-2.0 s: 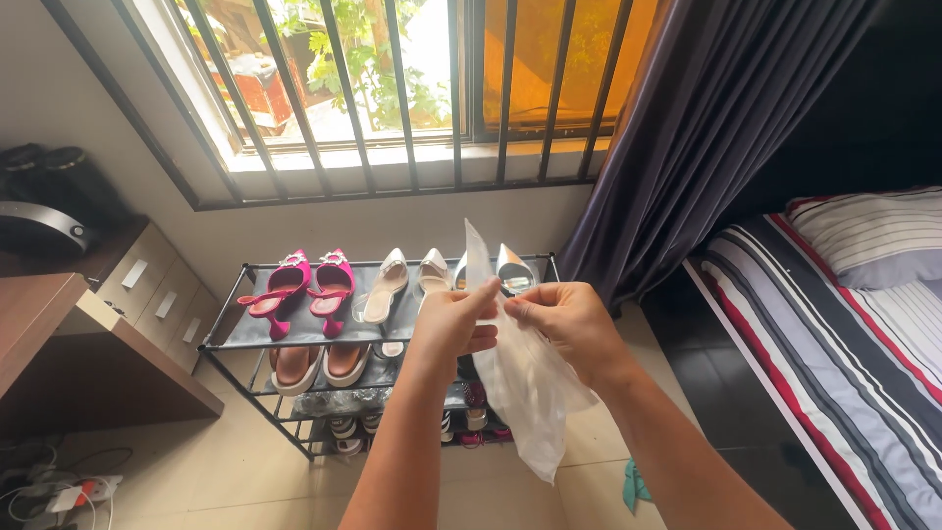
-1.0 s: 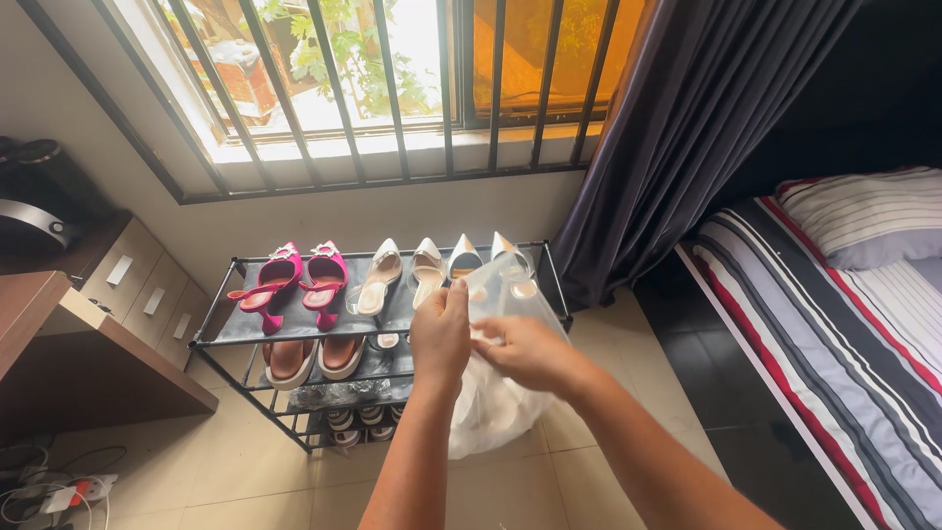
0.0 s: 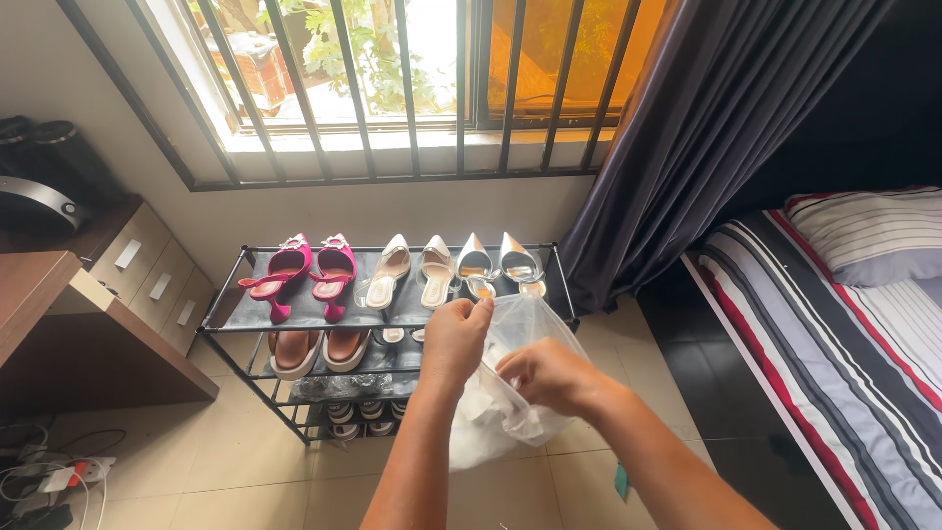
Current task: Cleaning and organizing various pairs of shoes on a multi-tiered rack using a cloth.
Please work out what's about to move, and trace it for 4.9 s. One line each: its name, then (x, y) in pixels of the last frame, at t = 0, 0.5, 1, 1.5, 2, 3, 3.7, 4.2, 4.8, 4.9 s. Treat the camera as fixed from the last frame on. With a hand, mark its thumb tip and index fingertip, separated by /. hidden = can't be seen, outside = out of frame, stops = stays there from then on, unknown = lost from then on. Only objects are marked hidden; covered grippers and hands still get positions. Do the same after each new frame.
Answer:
translucent plastic slipper bag: (508, 386) (517, 396) (507, 372) (541, 392) (515, 404) (496, 396) (476, 371) (539, 361) (549, 349) (552, 349)
white fluffy slipper: (508, 405) (532, 355) (586, 188) (580, 264) (561, 284) (552, 309) (521, 252) (682, 210) (567, 328) (569, 326)
left hand: (487, 298)/(477, 333) (496, 299)/(486, 310) (482, 271)/(506, 273) (536, 268)/(525, 258) (540, 287)/(522, 284) (535, 289)/(517, 264) (487, 262)/(466, 226) (503, 288)/(504, 272) (559, 276)/(548, 272) (577, 287)/(566, 283)
right hand: (522, 395)/(496, 388) (582, 315)/(561, 307) (715, 251)/(684, 242) (642, 357)/(605, 282) (560, 338)/(583, 252) (553, 277)/(562, 201) (559, 306)/(585, 257) (782, 271)/(748, 235) (612, 338)/(597, 295) (597, 348)/(579, 316)

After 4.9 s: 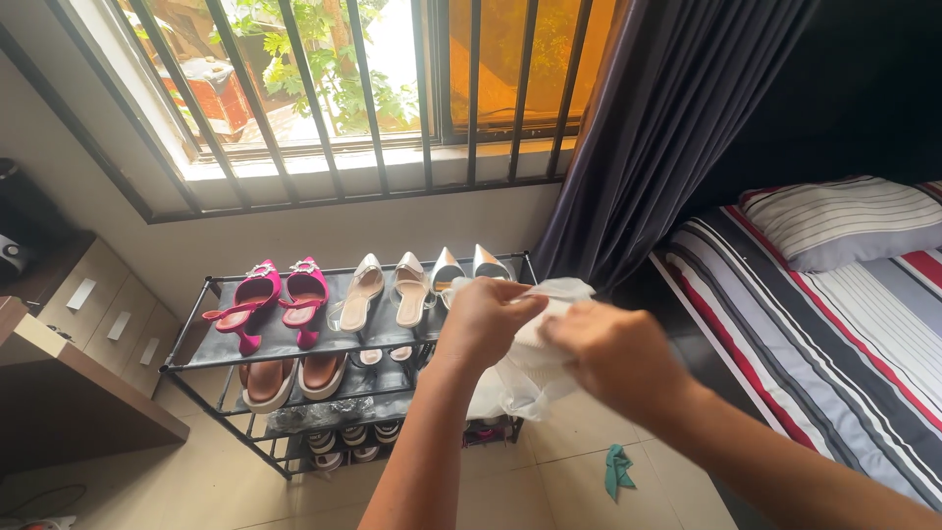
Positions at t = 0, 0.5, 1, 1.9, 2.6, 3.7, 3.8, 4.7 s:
translucent plastic slipper bag: (523, 361) (510, 383) (501, 374) (482, 324) (487, 317) (535, 302) (563, 320) (570, 267)
white fluffy slipper: (537, 336) (510, 386) (493, 360) (526, 301) (480, 329) (543, 314) (563, 324) (570, 286)
left hand: (541, 296)/(532, 292) (529, 306)/(531, 297) (540, 278)/(535, 268) (515, 298)/(524, 233) (486, 265)/(494, 259) (469, 289)/(442, 279) (483, 316)/(479, 325) (623, 197)/(621, 145)
right hand: (566, 355)/(545, 325) (567, 445)/(528, 441) (511, 367)/(512, 351) (566, 294)/(556, 277) (579, 317)/(533, 314) (565, 242)/(563, 222) (574, 264)/(568, 251) (604, 285)/(662, 157)

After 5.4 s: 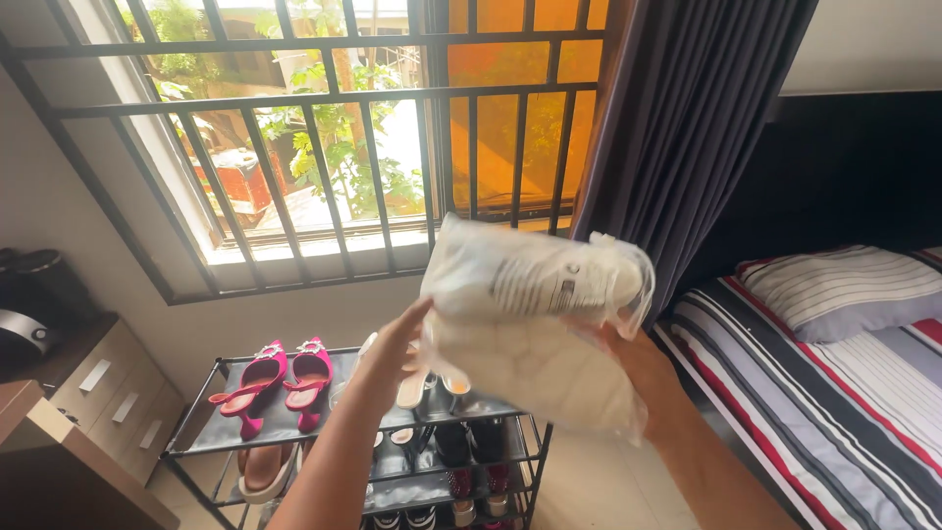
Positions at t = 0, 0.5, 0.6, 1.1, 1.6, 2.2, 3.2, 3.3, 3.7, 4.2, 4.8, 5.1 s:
translucent plastic slipper bag: (533, 324) (544, 361) (558, 379) (541, 424) (539, 422) (513, 403) (545, 355) (546, 349) (529, 398) (520, 383) (539, 388) (467, 328)
white fluffy slipper: (533, 371) (544, 412) (554, 426) (533, 474) (536, 479) (529, 453) (547, 430) (549, 427) (558, 416) (564, 398) (583, 424) (493, 362)
left hand: (429, 299)/(430, 317) (467, 363)/(465, 320) (471, 361)/(469, 326) (471, 378)/(469, 353) (433, 382)/(454, 381) (398, 391)/(420, 381) (524, 364)/(517, 340) (518, 345)/(514, 335) (520, 286)/(518, 286) (508, 278)/(505, 277) (475, 263)/(486, 245) (361, 235)/(368, 209)
right hand: (607, 321)/(592, 296) (644, 348)/(593, 345) (678, 331)/(612, 335) (641, 352)/(606, 351) (640, 322)/(618, 327) (590, 317)/(559, 317) (571, 302)/(563, 302) (580, 303)/(571, 303) (624, 281)/(626, 302) (555, 312)/(542, 295) (535, 283)/(532, 281) (598, 309)/(591, 305)

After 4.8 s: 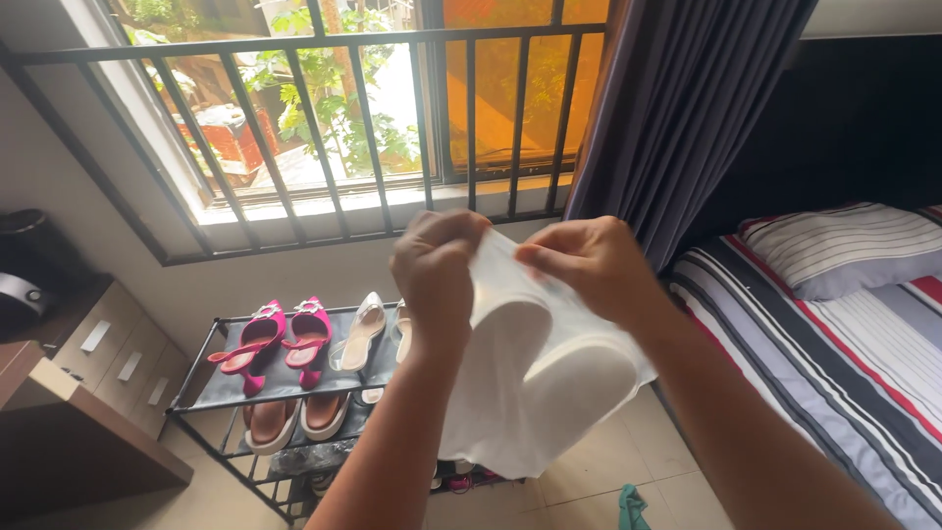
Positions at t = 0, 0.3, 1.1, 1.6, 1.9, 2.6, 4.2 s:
translucent plastic slipper bag: (530, 361) (456, 303) (584, 376) (543, 355) (526, 370) (565, 342) (444, 339)
white fluffy slipper: (574, 395) (484, 336) (541, 355) (577, 368) (557, 356) (602, 347) (406, 365)
left hand: (463, 236)/(474, 216) (343, 208)/(349, 181) (572, 272)/(564, 265) (530, 284)/(541, 285) (521, 281)/(529, 280) (447, 337)/(455, 335) (320, 347)/(404, 317)
right hand: (525, 254)/(522, 253) (589, 280)/(582, 277) (575, 271)/(567, 269) (577, 269)/(567, 270) (571, 262)/(565, 268) (637, 244)/(640, 250) (495, 338)/(476, 310)

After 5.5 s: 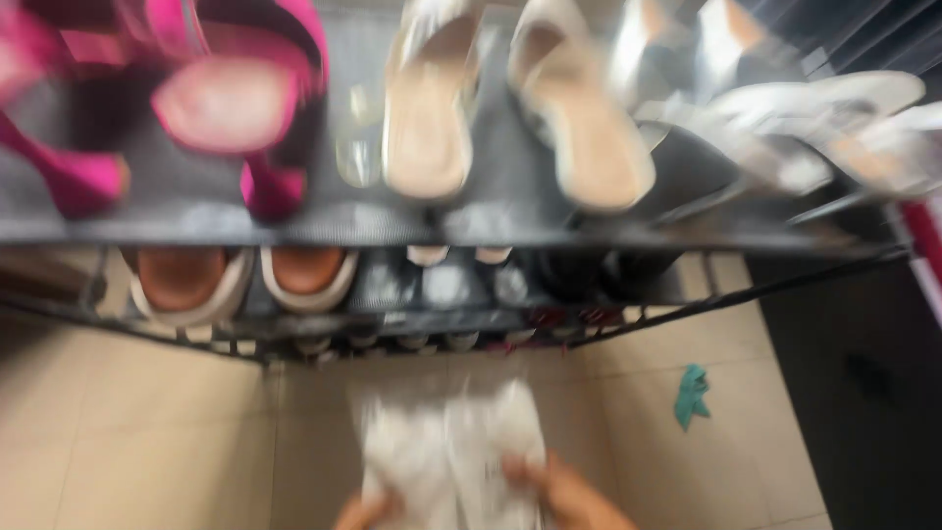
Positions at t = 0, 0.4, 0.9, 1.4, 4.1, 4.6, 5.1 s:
translucent plastic slipper bag: (450, 456) (465, 394) (461, 332) (461, 294) hidden hidden hidden
white fluffy slipper: (412, 464) (427, 394) (428, 325) (432, 291) hidden hidden hidden
teal cleaning cloth: (690, 395) (690, 395) (690, 395) (690, 395) (751, 441) (740, 463) outside
right hand: (510, 454)/(503, 436) (513, 372)/(520, 335) (510, 277)/(514, 259) (504, 254)/(507, 235) (773, 429)/(770, 423) (799, 476)/(787, 470) outside

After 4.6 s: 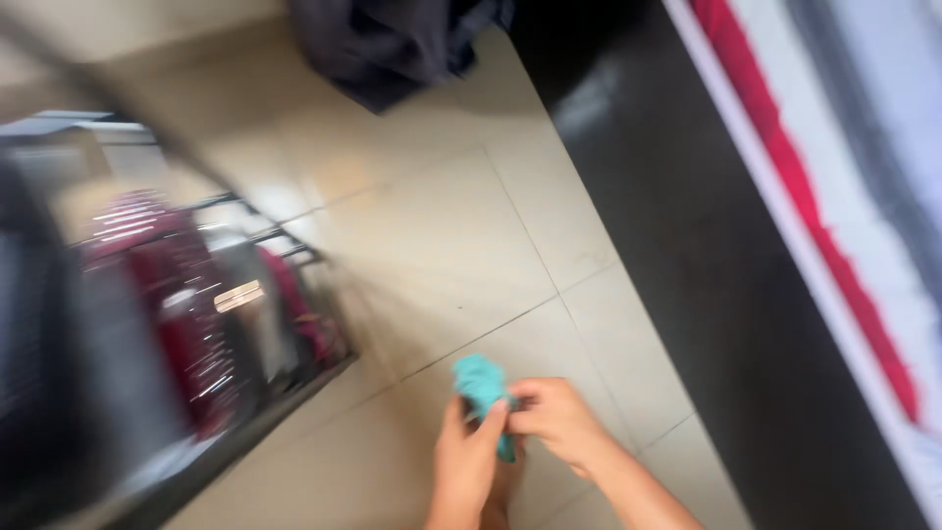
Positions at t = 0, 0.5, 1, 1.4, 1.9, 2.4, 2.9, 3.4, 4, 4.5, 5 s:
teal cleaning cloth: (483, 395) hidden hidden hidden outside outside outside outside hidden hidden hidden

